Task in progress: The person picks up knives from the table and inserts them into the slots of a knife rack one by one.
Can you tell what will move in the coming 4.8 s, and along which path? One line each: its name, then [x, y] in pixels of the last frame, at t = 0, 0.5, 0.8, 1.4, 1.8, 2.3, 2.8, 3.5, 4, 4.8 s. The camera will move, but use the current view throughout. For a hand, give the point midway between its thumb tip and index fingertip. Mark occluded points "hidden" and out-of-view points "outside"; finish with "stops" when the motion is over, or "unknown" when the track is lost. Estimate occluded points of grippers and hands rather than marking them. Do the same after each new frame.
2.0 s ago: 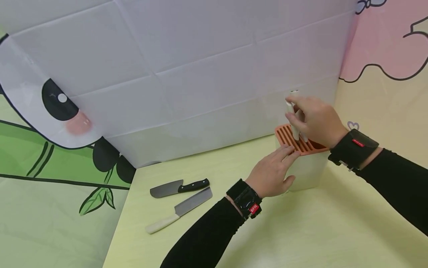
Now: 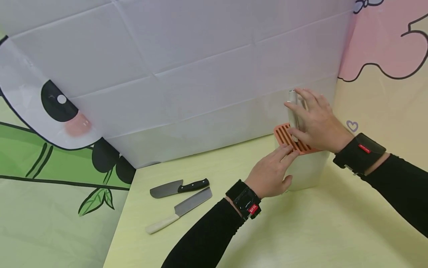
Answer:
white-handled rectangular cleaver: [180, 211] [180, 211] [180, 211] [180, 211] [180, 211] [179, 227] [181, 224] [185, 219] [205, 217] [229, 223]
left hand: [287, 163] [284, 168] [263, 176] [196, 190] [180, 203] [170, 221] [170, 219] [173, 217] [192, 206] [220, 198]
right hand: [282, 117] [283, 113] [278, 115] [254, 156] [253, 181] [256, 201] [258, 202] [260, 201] [254, 204] [248, 208]

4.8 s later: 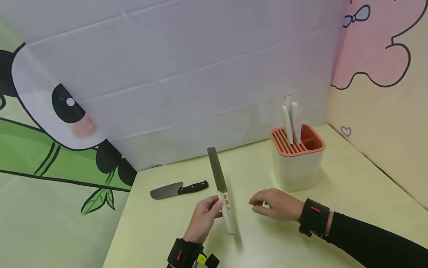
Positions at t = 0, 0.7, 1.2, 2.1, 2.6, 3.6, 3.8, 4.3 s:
white-handled rectangular cleaver: [221, 191] [224, 184] [230, 181] [240, 183] [248, 180] [257, 159] [267, 143] [280, 112]
left hand: [218, 198] [226, 194] [225, 199] [238, 196] [243, 189] [240, 179] [243, 178] [263, 181]
right hand: [245, 207] [238, 202] [242, 204] [248, 198] [244, 181] [254, 145] [260, 126] [271, 91]

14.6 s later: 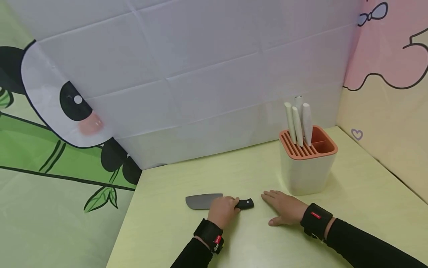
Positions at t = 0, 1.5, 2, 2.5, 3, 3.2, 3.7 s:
black-handled knife: [219, 202] [235, 210] [236, 207] [236, 203] [238, 201] [237, 200] [244, 188]
left hand: [233, 204] [247, 210] [246, 208] [246, 201] [247, 198] [247, 196] [249, 190]
right hand: [259, 208] [259, 214] [258, 210] [253, 197] [248, 196] [249, 194] [256, 178]

